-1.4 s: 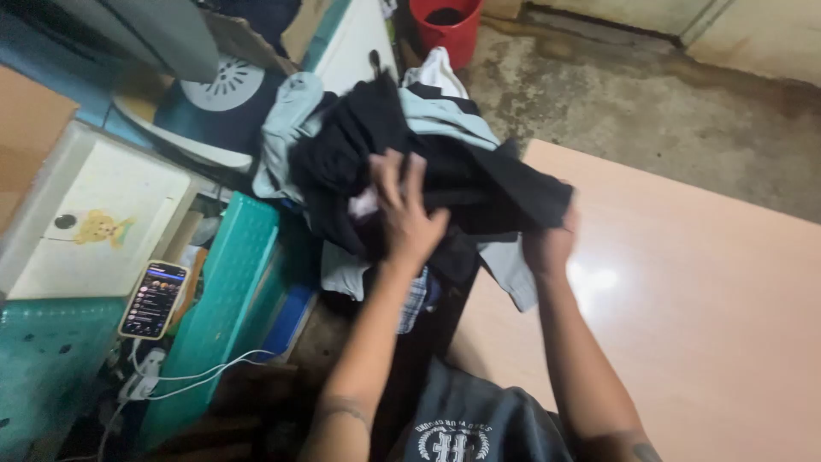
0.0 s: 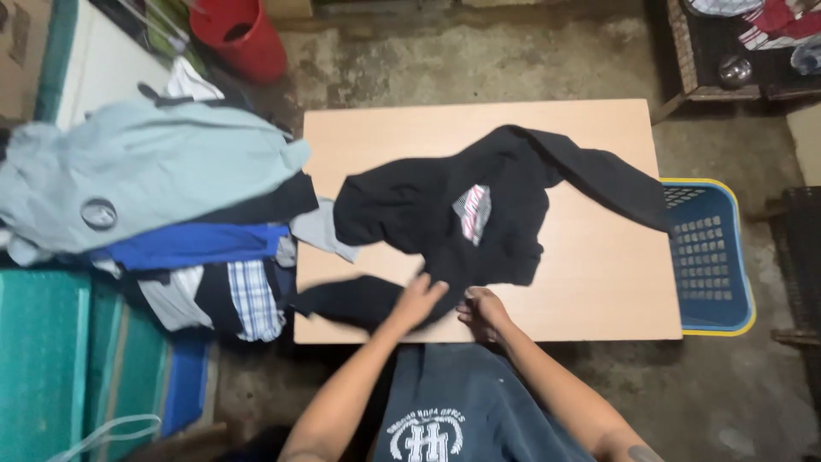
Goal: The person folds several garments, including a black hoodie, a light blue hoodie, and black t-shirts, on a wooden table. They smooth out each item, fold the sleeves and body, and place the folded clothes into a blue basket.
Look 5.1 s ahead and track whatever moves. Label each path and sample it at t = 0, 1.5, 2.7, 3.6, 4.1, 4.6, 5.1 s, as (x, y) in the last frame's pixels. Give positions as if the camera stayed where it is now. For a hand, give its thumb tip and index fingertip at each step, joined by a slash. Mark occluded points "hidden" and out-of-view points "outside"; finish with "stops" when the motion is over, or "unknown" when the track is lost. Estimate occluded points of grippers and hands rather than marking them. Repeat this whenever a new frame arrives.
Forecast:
black hoodie with round logo: (488, 225) (489, 274) (458, 162) (454, 220) (454, 188) (458, 213) (445, 241)
left hand: (445, 284)/(430, 288) (417, 278)/(419, 277) (327, 261)/(328, 229) (363, 299)/(358, 294) (376, 229)/(367, 213) (370, 271)/(359, 266) (381, 310)/(367, 306)
right hand: (468, 289)/(460, 294) (574, 284)/(568, 283) (638, 212)/(640, 179) (568, 300)/(563, 284) (561, 241)/(575, 236) (577, 253)/(587, 247) (491, 245)/(489, 230)

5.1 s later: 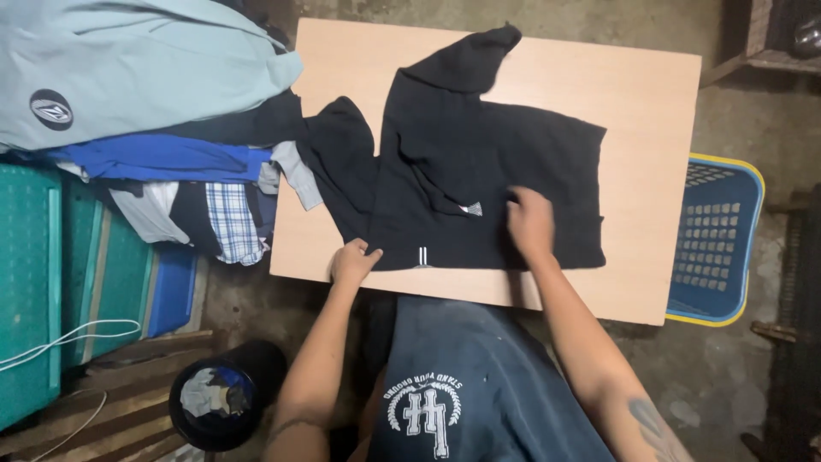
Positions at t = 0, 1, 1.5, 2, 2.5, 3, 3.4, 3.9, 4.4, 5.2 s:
black hoodie with round logo: (462, 190) (465, 196) (471, 188) (475, 185) (472, 184) (467, 186) (464, 176) (487, 181) (486, 183) (486, 215)
left hand: (380, 252)/(365, 245) (367, 254)/(360, 244) (366, 254)/(363, 247) (411, 221)/(401, 191) (376, 236)/(386, 225) (384, 170)/(385, 148) (339, 143)/(325, 131) (315, 137)/(298, 122) (452, 91)/(443, 95) (437, 175)/(436, 155)
right hand: (513, 205)/(514, 187) (576, 256)/(574, 236) (607, 197)/(622, 167) (576, 212)/(581, 191) (565, 255)/(567, 241) (570, 183)/(575, 157) (567, 171)/(585, 147) (598, 175)/(619, 153) (614, 140)/(619, 138) (597, 238)/(592, 225)

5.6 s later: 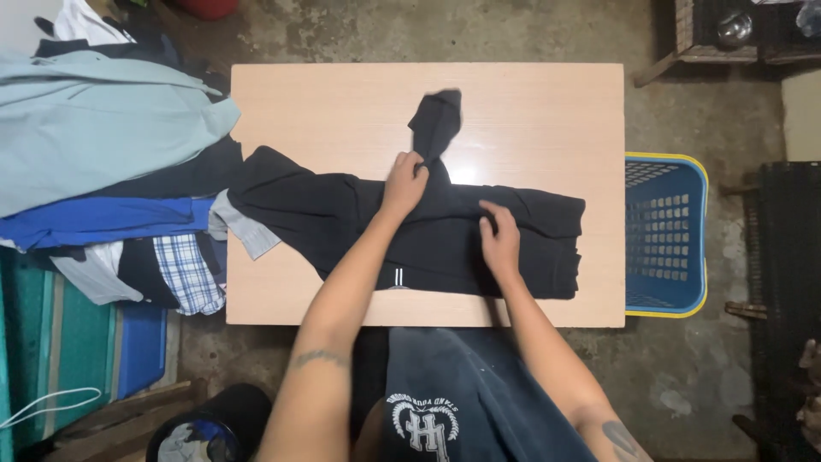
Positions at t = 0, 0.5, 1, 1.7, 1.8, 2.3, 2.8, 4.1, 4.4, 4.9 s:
left hand: (423, 169)/(421, 165) (411, 243)/(415, 237) (413, 249)/(424, 246) (437, 259)/(449, 252) (444, 254)/(454, 254) (453, 212)/(451, 193) (482, 279)/(491, 259) (493, 283)/(501, 255) (465, 246)/(465, 224) (388, 260)/(380, 237)
right hand: (483, 221)/(480, 205) (432, 206)/(437, 212) (488, 209)/(489, 201) (542, 211)/(558, 196) (554, 221)/(582, 199) (584, 237)/(618, 225) (595, 228)/(605, 221) (604, 232)/(615, 227) (508, 257)/(518, 233) (541, 242)/(568, 226)

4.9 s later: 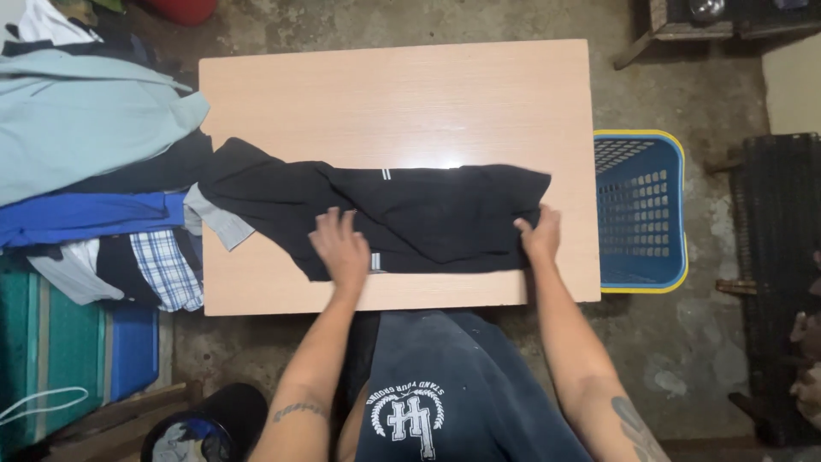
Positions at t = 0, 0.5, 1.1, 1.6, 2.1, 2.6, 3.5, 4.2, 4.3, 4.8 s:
black hoodie with round logo: (408, 221) (381, 215) (339, 221) (343, 222) (337, 223) (372, 213) (415, 204) (347, 202) (342, 205) (334, 217)
left hand: (362, 236)/(354, 212) (258, 251)/(235, 242) (211, 216)/(196, 215) (204, 246)/(199, 229) (169, 228)/(176, 212) (334, 223)/(334, 206) (453, 229)/(464, 197) (353, 200)/(360, 193) (347, 211)/(351, 201) (319, 218)/(302, 198)
right hand: (516, 220)/(543, 204) (398, 223)/(391, 204) (329, 249)/(326, 228) (330, 252)/(331, 236) (330, 256)/(332, 245) (351, 256)/(349, 242) (519, 183)/(535, 182) (370, 221)/(361, 191) (372, 216)/(367, 193) (394, 222)/(409, 210)

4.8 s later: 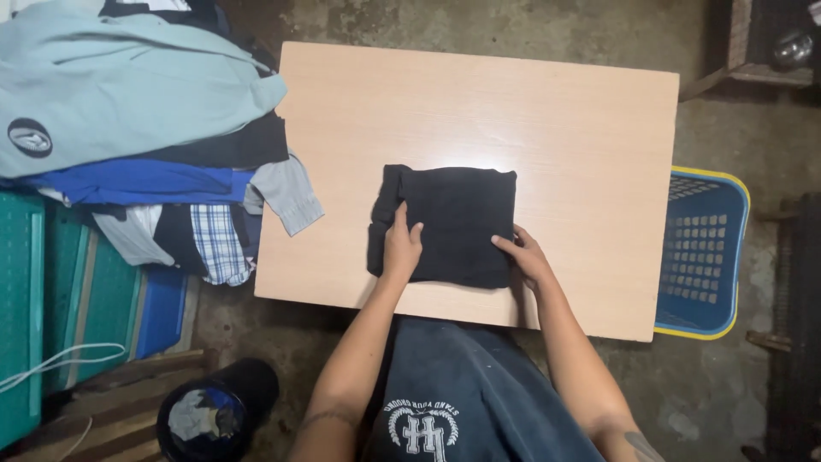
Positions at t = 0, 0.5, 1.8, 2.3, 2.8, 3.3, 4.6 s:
black hoodie with round logo: (446, 226) (433, 226) (588, 214) (626, 123) (606, 126) (617, 111) (617, 111)
light blue hoodie: (118, 96) (118, 96) (118, 96) (118, 96) (118, 96) (118, 96) (120, 113)
left hand: (420, 223)/(404, 200) (485, 234)/(456, 208) (555, 190)/(542, 179) (607, 114)/(586, 97) (588, 137)/(553, 108) (509, 184)/(506, 171) (211, 175)/(186, 177)
right hand: (496, 235)/(503, 223) (476, 260)/(473, 241) (640, 239)/(632, 220) (688, 136)/(679, 123) (655, 164)/(661, 157) (580, 170)/(583, 155) (170, 146)/(183, 136)

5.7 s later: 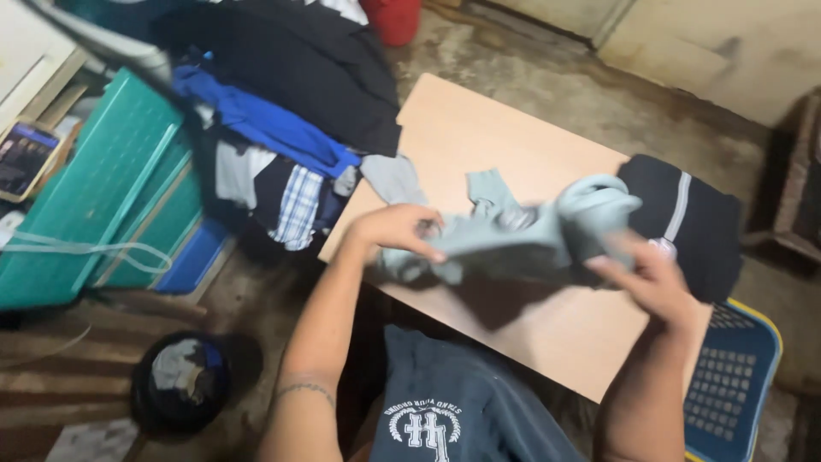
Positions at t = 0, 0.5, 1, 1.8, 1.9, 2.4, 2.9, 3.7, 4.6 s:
light blue hoodie: (513, 237) (496, 260) (511, 283) (651, 151) (620, 196) (511, 252) (538, 208) (534, 238) (543, 224)
left hand: (435, 261)/(440, 235) (491, 250)/(502, 240) (450, 303)/(463, 257) (497, 81)/(532, 47) (467, 157)/(504, 129) (413, 279)/(423, 240) (434, 144)/(432, 136) (392, 260)/(404, 255) (457, 215)/(449, 195)
right hand: (600, 268)/(597, 255) (602, 322)/(594, 308) (598, 336)/(605, 340) outside (796, 363)/(819, 336) (617, 380)/(604, 353) (736, 307)/(739, 282) (622, 390)/(613, 365) (642, 357)/(656, 359)

